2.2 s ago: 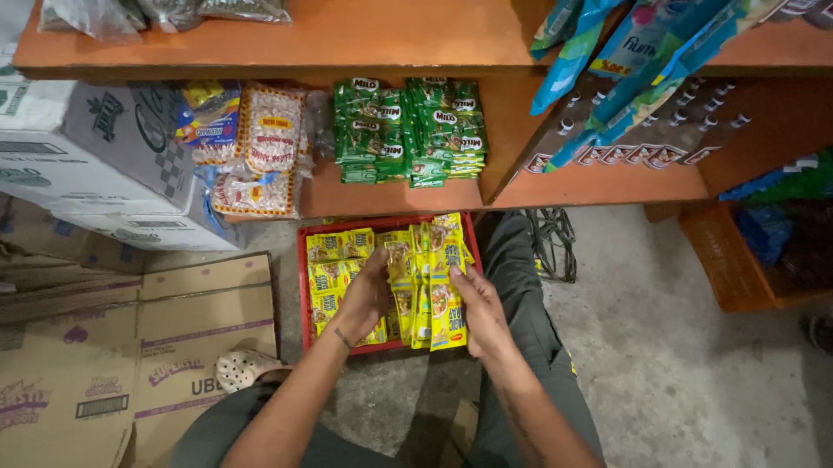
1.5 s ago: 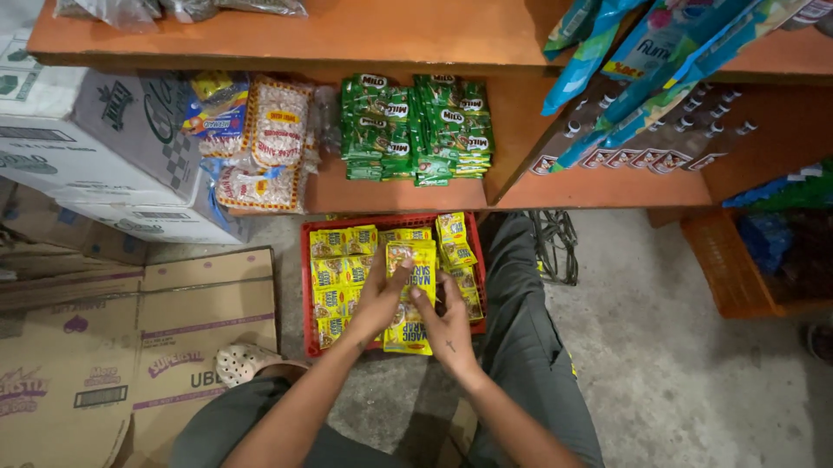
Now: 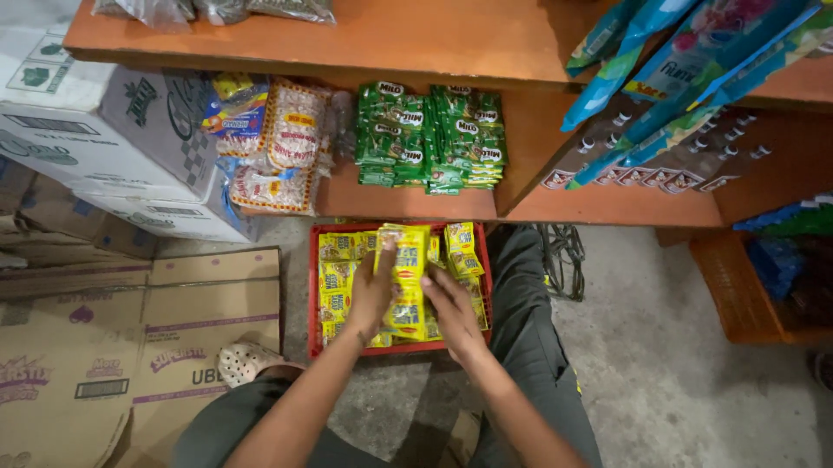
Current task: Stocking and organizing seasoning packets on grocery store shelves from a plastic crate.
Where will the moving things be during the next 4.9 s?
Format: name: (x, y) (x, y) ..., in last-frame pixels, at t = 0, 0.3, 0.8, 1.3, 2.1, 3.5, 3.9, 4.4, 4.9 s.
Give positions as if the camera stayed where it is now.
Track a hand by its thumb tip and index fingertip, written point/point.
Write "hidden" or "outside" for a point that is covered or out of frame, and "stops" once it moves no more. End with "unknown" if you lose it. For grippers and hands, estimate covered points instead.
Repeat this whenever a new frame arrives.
yellow Magic Sarap sachet bundle: (405, 276) (375, 263) (406, 259) (419, 261) outside hidden hidden hidden hidden
left hand: (389, 246)/(400, 252) (346, 232)/(370, 248) (381, 246)/(398, 247) (401, 250)/(401, 227) outside outside (398, 189)/(382, 180) (384, 346)/(384, 341) (401, 339)/(403, 336)
right hand: (425, 283)/(419, 271) (444, 297)/(433, 286) (399, 291)/(427, 250) (424, 257)/(442, 227) outside (451, 11)/(470, 13) (443, 65)/(451, 67) (424, 296)/(425, 281) (421, 300)/(428, 269)

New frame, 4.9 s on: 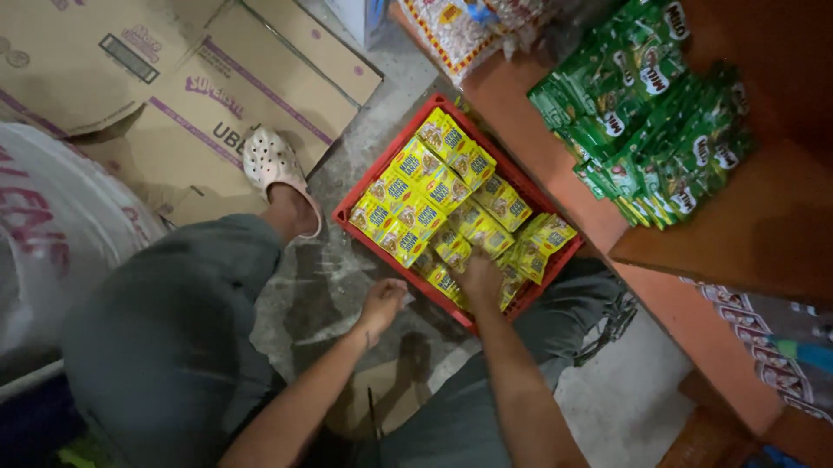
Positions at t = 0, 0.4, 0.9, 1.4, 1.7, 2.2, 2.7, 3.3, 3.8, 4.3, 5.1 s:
yellow Magic Sarap sachet bundle: (458, 252) (444, 283) (407, 351) (454, 425) (492, 375) (426, 391) (432, 410) (457, 425) (508, 359) hidden outside
left hand: (402, 287)/(405, 286) (413, 299)/(416, 303) (395, 326)/(399, 316) (450, 453)/(452, 438) (378, 342)/(391, 339) (388, 351)/(432, 348) (420, 435)/(399, 377) outside/(438, 417) (509, 374)/(475, 292) unknown
right hand: (448, 271)/(479, 250) (430, 307)/(468, 298) (388, 391)/(416, 380) (456, 408)/(465, 383) (499, 398)/(501, 375) (440, 421)/(440, 401) (427, 433)/(447, 403) (458, 428)/(470, 392) (507, 388)/(550, 342) outside outside

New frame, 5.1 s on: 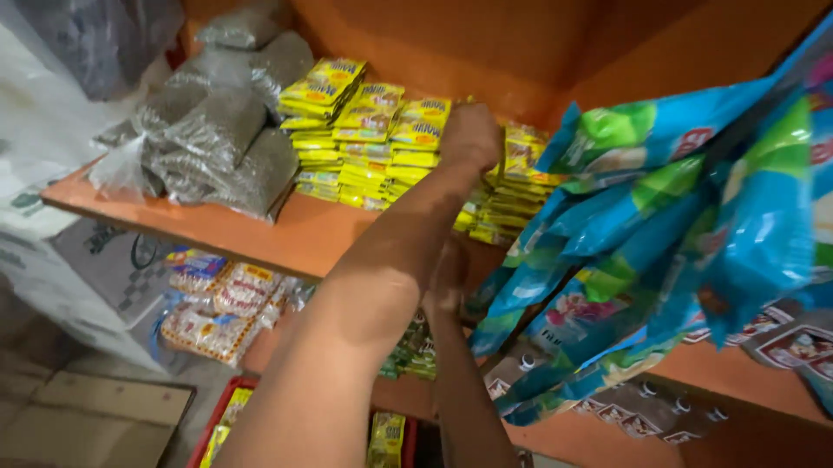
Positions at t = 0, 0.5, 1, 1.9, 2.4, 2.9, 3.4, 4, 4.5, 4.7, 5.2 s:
yellow Magic Sarap sachet bundle: (484, 140) (482, 157) hidden hidden hidden hidden hidden hidden hidden hidden hidden
left hand: (495, 134)/(483, 129) (479, 141)/(474, 123) (295, 389)/(295, 375) outside outside outside (251, 447)/(250, 450) outside outside outside (257, 460)/outside
right hand: (409, 249)/(414, 258) (412, 244)/(411, 247) (405, 256)/(404, 263) outside/(342, 456) outside outside outside outside outside outside outside/(326, 458)

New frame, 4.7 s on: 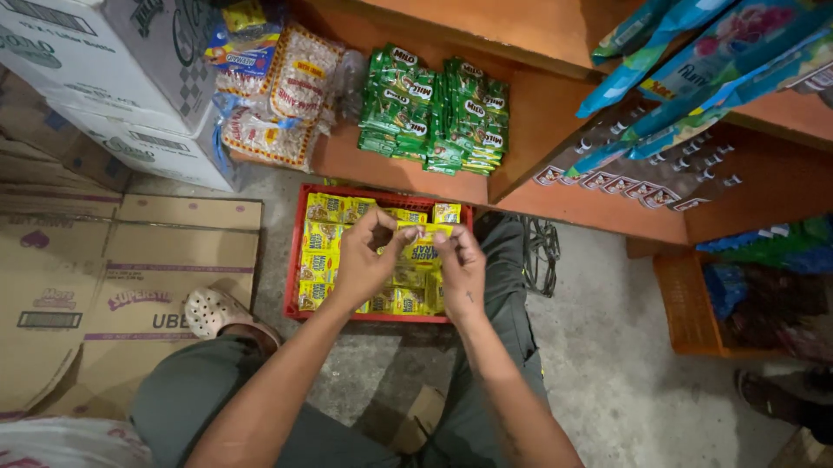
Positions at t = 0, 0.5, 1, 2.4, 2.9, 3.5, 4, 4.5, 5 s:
yellow Magic Sarap sachet bundle: (423, 251) (440, 236) (420, 262) (437, 258) (429, 253) (470, 229) (426, 279) (417, 280) (438, 267)
left hand: (410, 230)/(397, 233) (389, 225)/(383, 254) (360, 211)/(397, 214) (428, 265)/(431, 251) (404, 245)/(404, 237) (386, 249)/(397, 259) (373, 234)/(408, 229) (412, 259)/(400, 242) (426, 271)/(415, 261)
right hand: (438, 237)/(436, 245) (454, 237)/(452, 220) (452, 276)/(449, 258) (434, 267)/(447, 243) (427, 264)/(433, 240) (491, 231)/(488, 209) (446, 265)/(435, 251) (418, 281)/(422, 266) (432, 277)/(454, 241)

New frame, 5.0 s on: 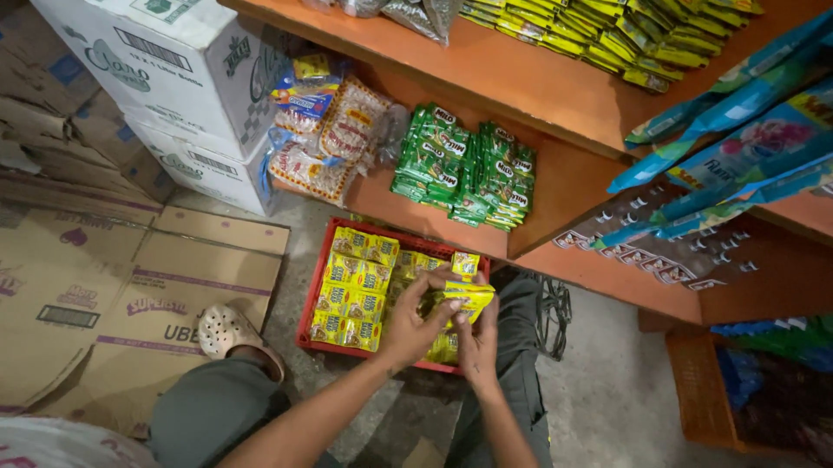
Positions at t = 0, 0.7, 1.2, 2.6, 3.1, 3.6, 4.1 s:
yellow Magic Sarap sachet bundle: (466, 302) (461, 300) (483, 288) (425, 295) (444, 253) (545, 117) outside
left hand: (456, 303)/(446, 292) (439, 286)/(442, 269) (404, 276)/(427, 299) (400, 288)/(412, 266) (427, 277)/(411, 244) (537, 164)/(531, 111) outside
right hand: (459, 311)/(481, 279) (470, 295)/(471, 286) (512, 282)/(487, 268) (413, 327)/(462, 294) (448, 271)/(469, 241) (560, 136)/(596, 86) (624, 75)/(616, 72)

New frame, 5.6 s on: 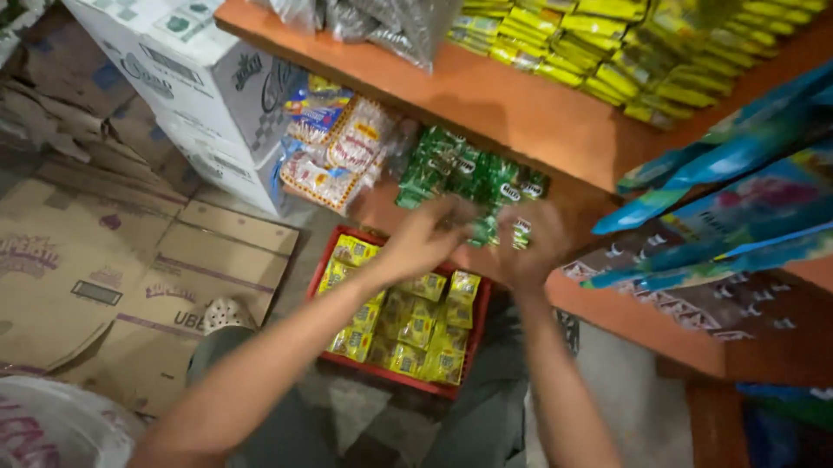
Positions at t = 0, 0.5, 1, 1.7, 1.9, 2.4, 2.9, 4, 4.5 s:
yellow Magic Sarap sachet bundle: hidden hidden (412, 311) (411, 316) (420, 322) (397, 329) (384, 338) (399, 330) (374, 353)
left hand: (471, 231)/(474, 213) (365, 349)/(363, 344) (379, 329)/(377, 318) (385, 334)/(401, 295) (394, 309)/(412, 291) (372, 316)/(386, 303) (345, 337)/(370, 328) (373, 319)/(401, 333) (361, 311)/(376, 308)
right hand: (508, 220)/(506, 214) (410, 331)/(415, 317) (405, 316)/(420, 305) (400, 320)/(404, 316) (427, 332)/(423, 326) (412, 349)/(417, 342) (397, 351)/(408, 332) (406, 342)/(407, 330) (378, 366)/(385, 359)

